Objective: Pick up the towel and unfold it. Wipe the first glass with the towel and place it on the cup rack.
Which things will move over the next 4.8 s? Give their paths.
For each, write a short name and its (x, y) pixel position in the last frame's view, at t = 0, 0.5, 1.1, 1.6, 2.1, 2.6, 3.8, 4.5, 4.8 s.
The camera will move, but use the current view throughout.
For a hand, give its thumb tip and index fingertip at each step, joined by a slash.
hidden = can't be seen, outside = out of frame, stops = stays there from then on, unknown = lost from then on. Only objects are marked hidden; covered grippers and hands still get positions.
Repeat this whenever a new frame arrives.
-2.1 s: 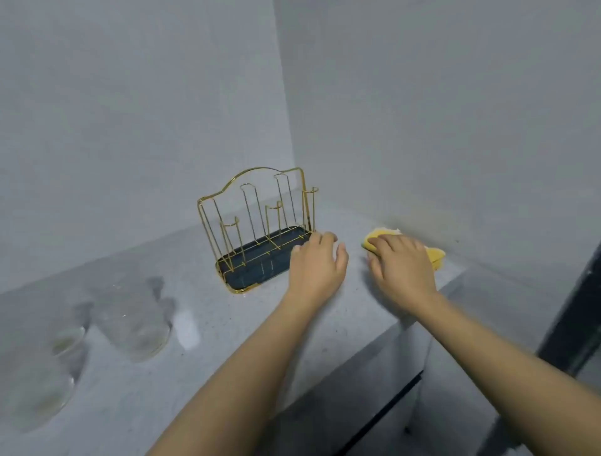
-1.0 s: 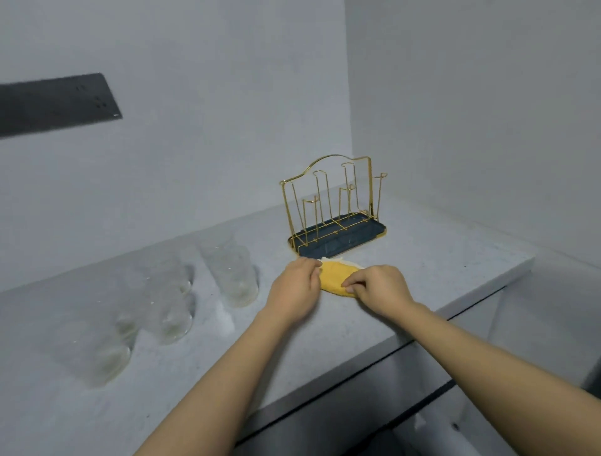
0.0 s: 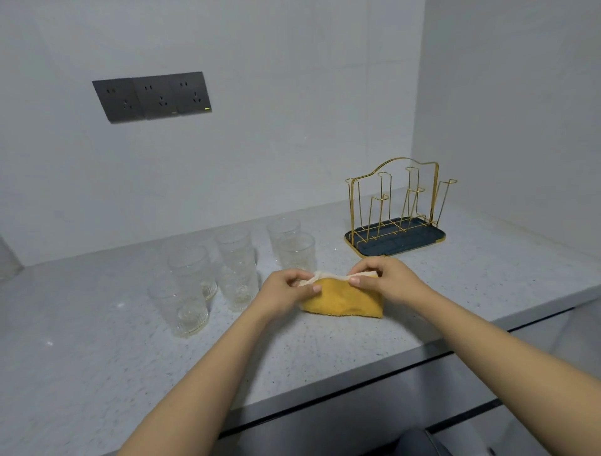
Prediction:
yellow towel: (342, 297) (344, 308) (333, 288) (328, 294) (339, 302) (325, 309) (323, 325) (313, 321) (314, 321)
clear ribbed drinking glass: (298, 256) (298, 256) (298, 256) (298, 257) (299, 258) (305, 259) (305, 281) (296, 272) (299, 270)
left hand: (322, 287)/(319, 278) (332, 323)/(326, 296) (318, 258)/(315, 277) (310, 227)/(308, 240) (315, 248)/(279, 243) (312, 232)/(300, 236) (287, 246)/(316, 248) (293, 235)/(308, 243) (286, 239)/(308, 244)
right hand: (347, 278)/(346, 277) (349, 304)/(343, 303) (342, 263)/(341, 272) (347, 241)/(329, 257) (365, 238)/(361, 253) (324, 240)/(318, 236) (311, 259)/(314, 228) (311, 266)/(312, 236) (317, 258)/(319, 228)

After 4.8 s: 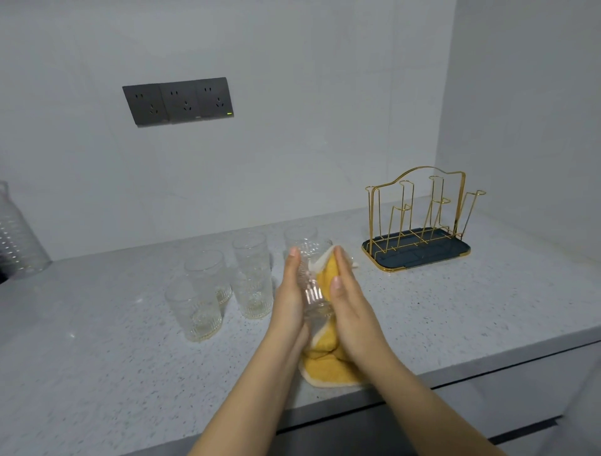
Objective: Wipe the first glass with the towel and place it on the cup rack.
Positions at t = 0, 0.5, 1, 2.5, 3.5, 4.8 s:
yellow towel: (329, 337) (327, 340) (329, 343) (337, 347) (347, 339) (339, 336)
clear ribbed drinking glass: (314, 280) (310, 281) (318, 283) (324, 285) (326, 283) (323, 290)
left hand: (302, 248)/(324, 254) (310, 250)/(319, 256) (313, 248)/(331, 257) (325, 257)/(330, 262) (335, 279)/(342, 275) (309, 254)/(322, 281)
right hand: (333, 271)/(337, 239) (330, 270)/(330, 241) (333, 270)/(337, 239) (346, 260)/(350, 236) (357, 244)/(344, 230) (309, 307)/(300, 300)

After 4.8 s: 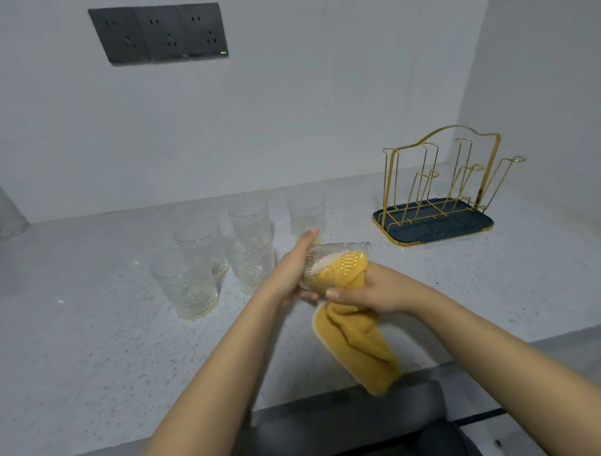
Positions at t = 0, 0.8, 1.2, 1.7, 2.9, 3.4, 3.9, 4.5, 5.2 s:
yellow towel: (355, 324) (355, 309) (352, 312) (352, 316) (356, 299) (361, 304) (355, 306) (355, 292) (345, 287)
clear ribbed drinking glass: (335, 268) (338, 257) (336, 258) (341, 262) (344, 255) (344, 257) (342, 259) (347, 251) (336, 253)
left hand: (319, 227)/(333, 258) (326, 240)/(329, 235) (312, 229)/(326, 243) (318, 230)/(333, 256) (326, 232)/(335, 235) (320, 226)/(344, 248) (316, 231)/(335, 251) (322, 228)/(342, 243) (325, 234)/(330, 234)
right hand: (320, 289)/(310, 281) (340, 247)/(326, 249) (320, 282)/(312, 279) (326, 290)/(316, 286) (336, 265)/(328, 257) (337, 282)/(331, 274) (332, 288)/(320, 276) (336, 268)/(339, 264) (323, 266)/(317, 252)

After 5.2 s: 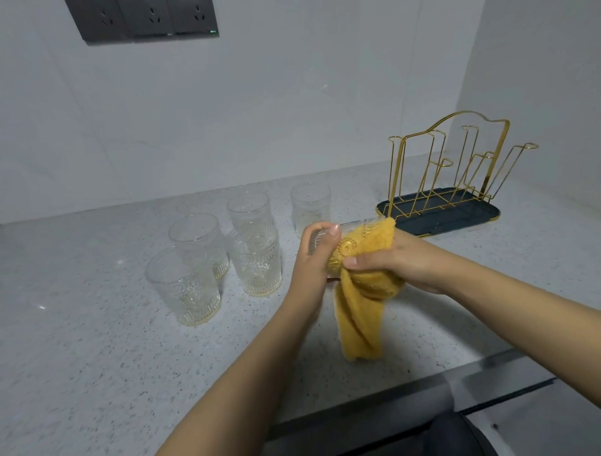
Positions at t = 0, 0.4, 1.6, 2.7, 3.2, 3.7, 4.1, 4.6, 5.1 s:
yellow towel: (364, 287) (373, 280) (390, 301) (397, 315) (396, 313) (411, 286) (414, 327) (394, 307) (401, 301)
clear ribbed drinking glass: (349, 249) (359, 247) (366, 277) (362, 242) (361, 251) (367, 280) (370, 290) (360, 252) (369, 247)
left hand: (339, 230)/(341, 229) (337, 219)/(352, 224) (382, 262)/(384, 267) (384, 208)/(349, 224) (371, 216)/(367, 228) (385, 254)/(387, 251) (384, 247)/(392, 261) (374, 244)/(353, 246) (359, 234)/(370, 251)
right hand: (340, 265)/(331, 250) (355, 260)/(344, 248) (392, 290)/(378, 271) (439, 218)/(407, 198) (444, 216)/(402, 200) (467, 173)/(407, 162) (404, 210)/(411, 258) (412, 183)/(402, 236) (416, 185)/(409, 234)

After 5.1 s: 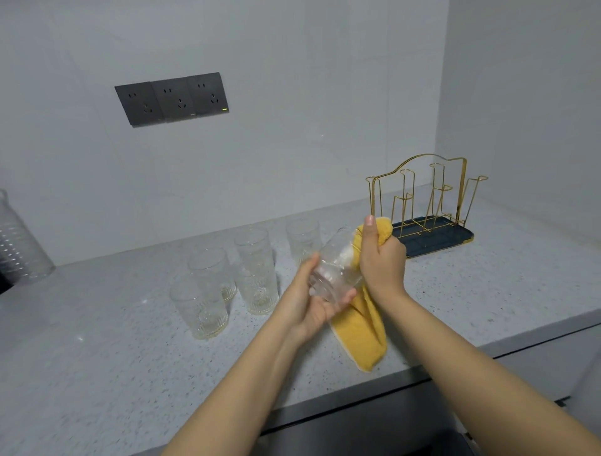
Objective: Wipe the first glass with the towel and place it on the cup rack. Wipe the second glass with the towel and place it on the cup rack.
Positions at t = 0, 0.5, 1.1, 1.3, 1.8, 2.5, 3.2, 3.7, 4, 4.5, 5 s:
yellow towel: (362, 306) (367, 299) (370, 296) (370, 296) (375, 296) (386, 285) (387, 222) (385, 231) (384, 243) (372, 258) (370, 274)
clear ribbed drinking glass: (338, 265) (342, 264) (351, 261) (349, 257) (354, 255) (354, 214) (368, 162) (374, 194) stops
left hand: (328, 255)/(340, 268) (332, 255)/(348, 275) (349, 255)/(340, 255) (349, 254)/(342, 254) (348, 254)/(349, 258) (345, 204)/(329, 198) (376, 143)/(359, 136) (387, 181)/(375, 168) (381, 178)/(371, 167) (336, 214)/(312, 206) (329, 238)/(304, 215)
right hand: (367, 216)/(365, 252) (372, 214)/(368, 250) (384, 209)/(376, 244) (383, 209)/(377, 244) (387, 210)/(381, 245) (416, 200)/(401, 224) (403, 184)/(391, 203) (397, 195)/(387, 212) (393, 201)/(384, 222) (392, 205)/(378, 221) (388, 223)/(371, 232)

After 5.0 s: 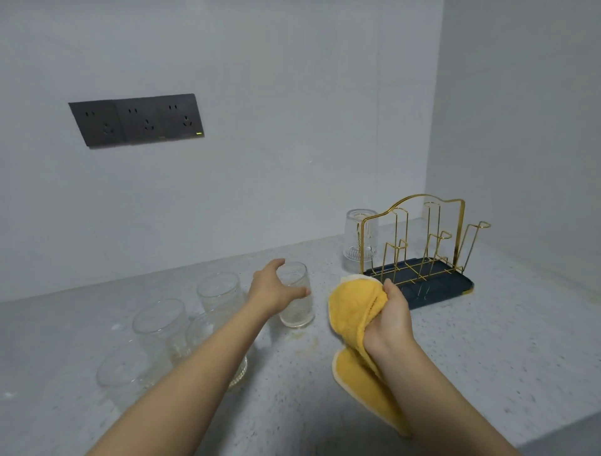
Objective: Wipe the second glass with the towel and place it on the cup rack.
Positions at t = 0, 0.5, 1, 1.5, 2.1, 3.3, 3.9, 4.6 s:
yellow towel: (359, 338) (333, 373) (315, 386) (317, 372) (324, 386) (325, 395) (330, 392) (326, 401)
clear ribbed drinking glass: (294, 295) (286, 322) (286, 334) (283, 331) (290, 329) (292, 332) (300, 322) (296, 331)
left hand: (310, 290)/(283, 258) (295, 293)/(294, 298) (284, 304)/(304, 303) (281, 305)/(306, 305) (274, 303)/(298, 304) (298, 318)/(303, 307) (294, 313)/(306, 306) (298, 316)/(305, 308)
right hand: (380, 277)/(360, 284) (353, 282)/(322, 295) (292, 311)/(281, 288) (289, 323)/(290, 292) (309, 310)/(290, 314) (308, 310)/(305, 287) (317, 299)/(307, 290) (310, 303)/(297, 292)

